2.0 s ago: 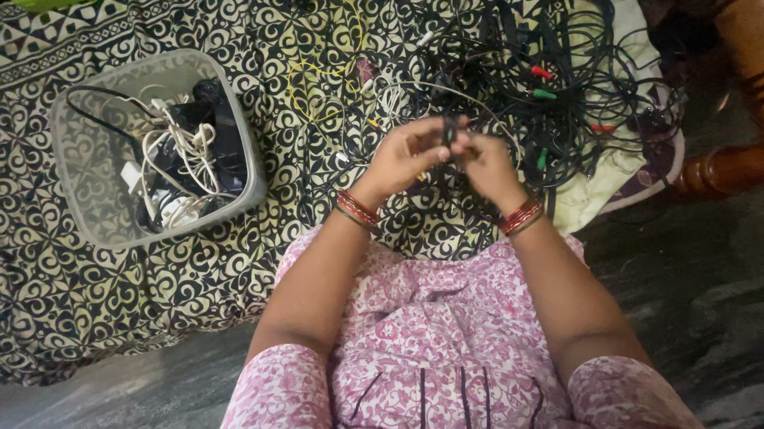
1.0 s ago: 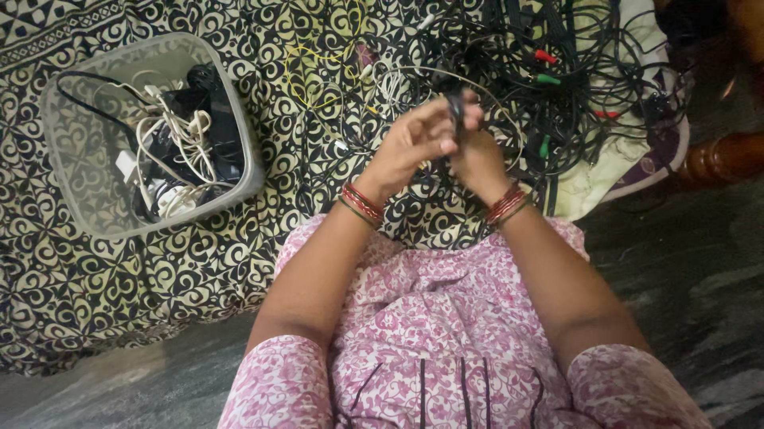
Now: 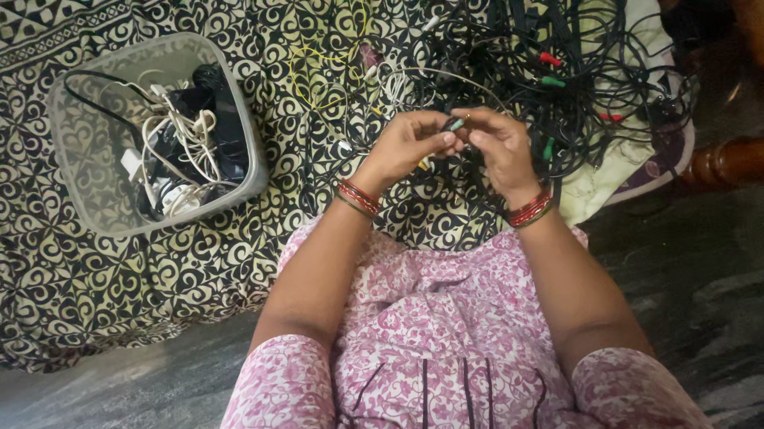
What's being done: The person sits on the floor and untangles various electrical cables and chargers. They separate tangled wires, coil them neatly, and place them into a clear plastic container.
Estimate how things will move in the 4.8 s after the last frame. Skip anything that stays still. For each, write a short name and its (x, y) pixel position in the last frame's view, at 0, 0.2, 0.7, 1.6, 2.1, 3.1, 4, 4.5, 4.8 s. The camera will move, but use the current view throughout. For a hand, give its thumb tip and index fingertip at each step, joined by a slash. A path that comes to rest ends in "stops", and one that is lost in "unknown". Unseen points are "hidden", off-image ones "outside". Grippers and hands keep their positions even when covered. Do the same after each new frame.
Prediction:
black cable with green plug: (455, 125) (456, 135) (452, 129) (156, 66) (163, 87) stops
white USB cable: (396, 87) (396, 87) (396, 87) (396, 87) (396, 87) (409, 98) (485, 135) (726, 38) (541, 86)
thin yellow wire: (327, 66) (327, 66) (327, 66) (327, 66) (327, 66) (327, 66) (327, 66) (422, 46) (395, 47)
left hand: (452, 140)/(457, 139) (463, 150)/(463, 144) (455, 138)/(451, 123) (151, 68)/(93, 45) (282, 29)/(290, 21) (416, 125)/(413, 110) (436, 149)/(441, 83) (411, 115)/(404, 106) (459, 153)/(458, 67)
right hand: (474, 131)/(459, 118) (464, 127)/(454, 125) (470, 124)/(472, 115) (486, 108)/(483, 106) (468, 112)/(464, 111) (449, 127)/(446, 122) (483, 123)/(460, 133) outside/(761, 40) (590, 47)/(561, 50)

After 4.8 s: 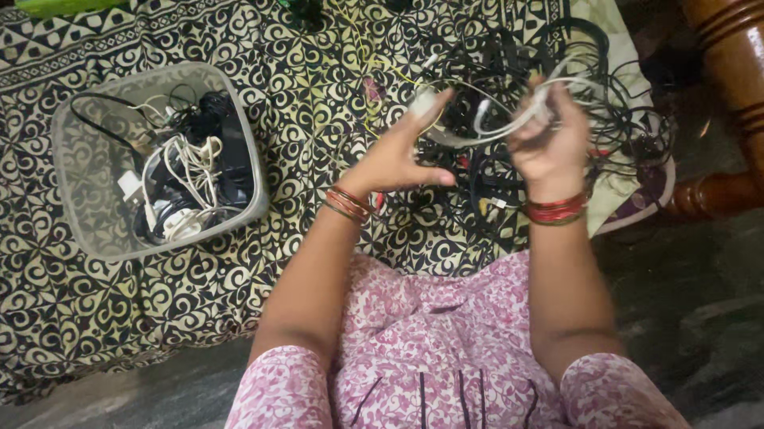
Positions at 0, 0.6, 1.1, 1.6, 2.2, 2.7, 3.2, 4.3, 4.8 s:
white USB cable: (519, 117) (435, 154) (481, 119) (455, 124) (469, 143) (495, 118) (463, 146) (473, 169) (449, 146)
left hand: (450, 175)/(447, 100) (351, 100)/(384, 109) (309, 84)/(325, 110) (450, 151)/(445, 150) (440, 160)/(418, 163) (403, 126)/(400, 104) (454, 146)/(456, 126) (467, 168)/(475, 151) (435, 145)/(429, 139)
right hand: (561, 84)/(537, 86) (534, 114)/(561, 82) (500, 111)/(493, 97) (450, 143)/(458, 101) (523, 102)/(517, 85) (606, 82)/(607, 67) (500, 165)/(485, 167) (522, 108)/(532, 67) (457, 147)/(454, 139)

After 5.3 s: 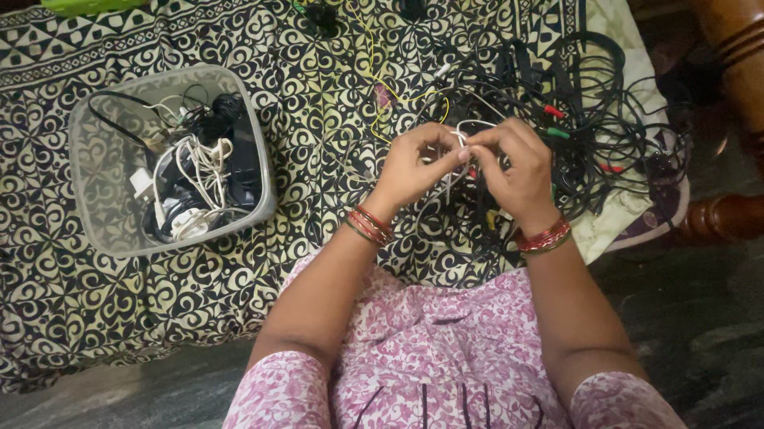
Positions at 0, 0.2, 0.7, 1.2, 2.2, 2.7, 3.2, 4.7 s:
white USB cable: (462, 143) (459, 130) (482, 124) (491, 138) (471, 179) (487, 127) (467, 137) (488, 124)
left hand: (458, 154)/(455, 153) (447, 144)/(443, 145) (416, 120)/(417, 128) (426, 125)/(422, 140) (424, 129)/(420, 145) (390, 103)/(396, 120) (400, 109)/(407, 125) (424, 124)/(424, 129)
right hand: (477, 145)/(477, 142) (474, 151)/(465, 148) (545, 105)/(549, 89) (557, 114)/(552, 115) (502, 162)/(484, 153) (595, 102)/(608, 92) (499, 135)/(498, 122) (490, 155)/(482, 160)

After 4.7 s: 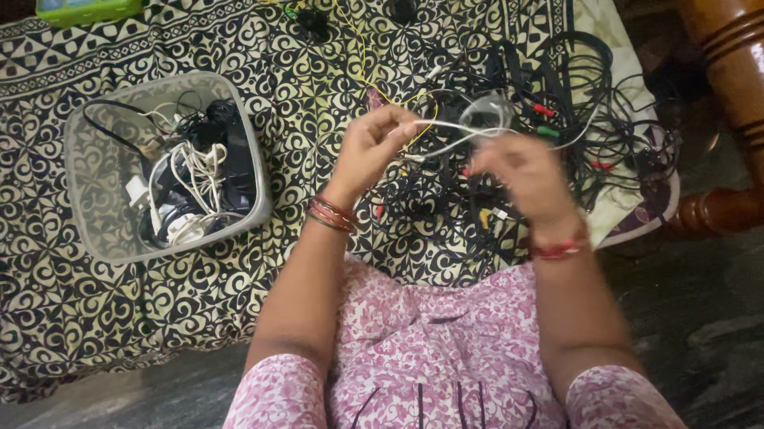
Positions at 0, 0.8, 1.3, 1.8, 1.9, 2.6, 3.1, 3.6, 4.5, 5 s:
white USB cable: (480, 125) (490, 128) (499, 108) (442, 151) (456, 155) (453, 155) (452, 159) (481, 162) (474, 163) (422, 87)
left hand: (416, 126)/(417, 131) (419, 144)/(413, 129) (429, 157)/(449, 158) (438, 152)/(450, 121) (443, 165)/(461, 141) (455, 167)/(455, 167) (460, 168)/(460, 174) (473, 185)/(472, 172) (465, 183)/(481, 164) (430, 103)/(439, 74)
right hand: (482, 156)/(475, 160) (504, 134)/(499, 110) (522, 102)/(518, 99) (445, 184)/(447, 177) (457, 174)/(461, 165) (461, 149)/(465, 141) (461, 154)/(467, 148) (516, 131)/(529, 123) (476, 184)/(481, 173) (451, 150)/(447, 142)

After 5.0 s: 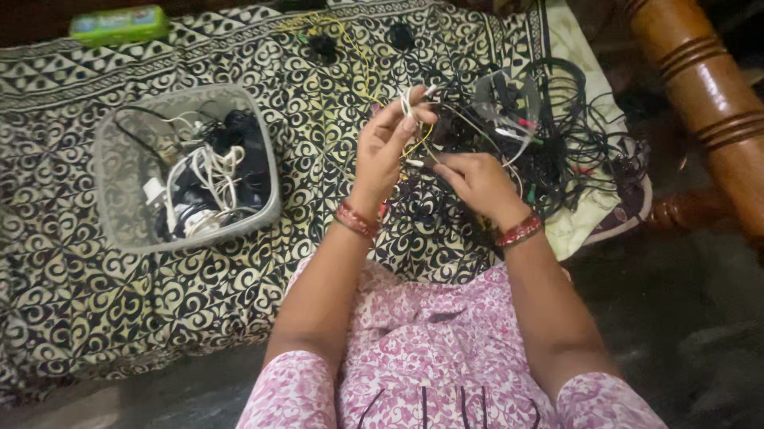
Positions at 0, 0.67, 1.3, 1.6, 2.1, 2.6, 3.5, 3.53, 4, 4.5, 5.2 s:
white USB cable: (409, 107) (429, 142) (432, 153) (435, 162) (440, 192) (286, 137) (433, 165) (437, 168) (439, 158) (457, 193) (437, 175)
left hand: (417, 122)/(426, 95) (433, 151)/(442, 134) (434, 167)/(450, 148) (432, 176)/(430, 171) (432, 188)/(436, 204) (258, 129)/(269, 143) (428, 179)/(437, 162) (431, 184)/(443, 167) (439, 176)/(450, 146) (446, 209)/(468, 198) (431, 191)/(438, 179)
right hand: (438, 167)/(434, 159) (442, 176)/(438, 163) (444, 172)/(432, 163) (455, 180)/(456, 175) (454, 194)/(464, 185) (634, 155)/(633, 138) (456, 185)/(445, 183) (463, 179)/(454, 178) (432, 193)/(428, 184) (463, 170)/(462, 165) (438, 193)/(443, 186)

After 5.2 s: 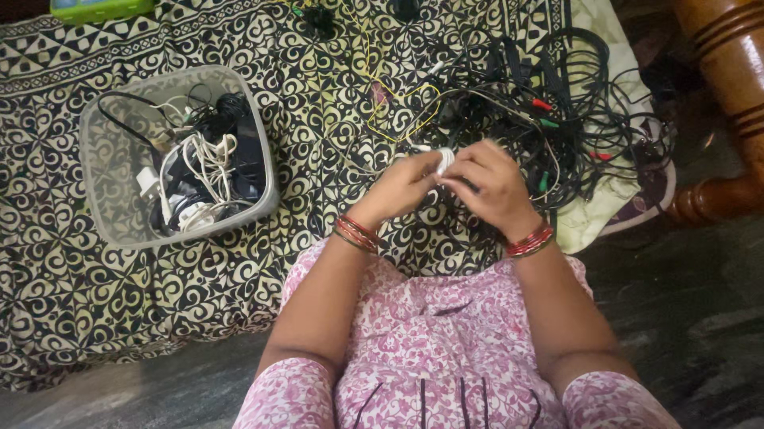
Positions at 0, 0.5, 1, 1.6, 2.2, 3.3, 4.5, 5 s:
white USB cable: (444, 161) (444, 165) (443, 170) (198, 160) (203, 156) (214, 167) stops
beige braided cable: (504, 106) (504, 106) (504, 106) (504, 106) (504, 106) (477, 106) (468, 117) (498, 125)
left hand: (436, 177)/(445, 165) (440, 173)/(453, 170) (445, 173)/(440, 170) (210, 166)/(209, 170) (211, 152)/(202, 148) (369, 119)/(381, 110) (416, 143)/(414, 147) (409, 136)/(405, 147)
right hand: (444, 181)/(450, 173) (449, 164)/(439, 164) (446, 163)/(455, 152) (606, 112)/(619, 111) (529, 112)/(534, 107) (425, 164)/(424, 161) (500, 143)/(502, 138) (658, 122)/(645, 110)

